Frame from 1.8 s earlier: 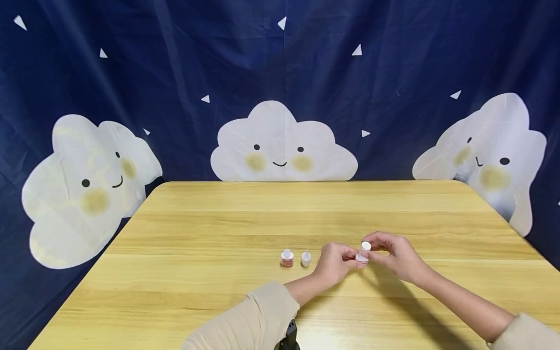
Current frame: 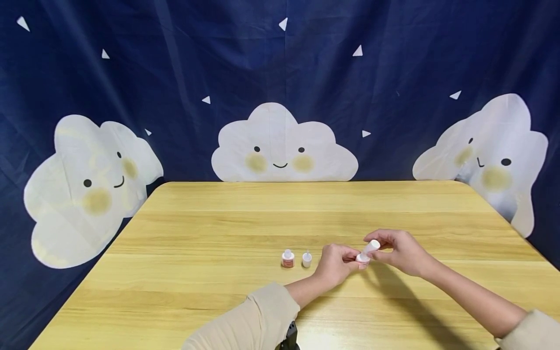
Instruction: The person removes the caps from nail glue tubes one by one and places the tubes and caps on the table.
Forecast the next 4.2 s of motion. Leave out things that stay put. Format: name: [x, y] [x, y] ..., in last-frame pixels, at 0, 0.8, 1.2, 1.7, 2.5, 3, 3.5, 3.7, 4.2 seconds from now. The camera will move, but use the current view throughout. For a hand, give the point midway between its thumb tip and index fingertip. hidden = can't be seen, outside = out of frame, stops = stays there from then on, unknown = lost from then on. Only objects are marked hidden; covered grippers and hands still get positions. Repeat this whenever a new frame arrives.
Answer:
white nail glue cap with brush: [373, 247] [378, 248] [383, 253] [388, 256] [386, 258] [383, 260] stops
right hand: [366, 250] [372, 253] [376, 258] [378, 261] stops

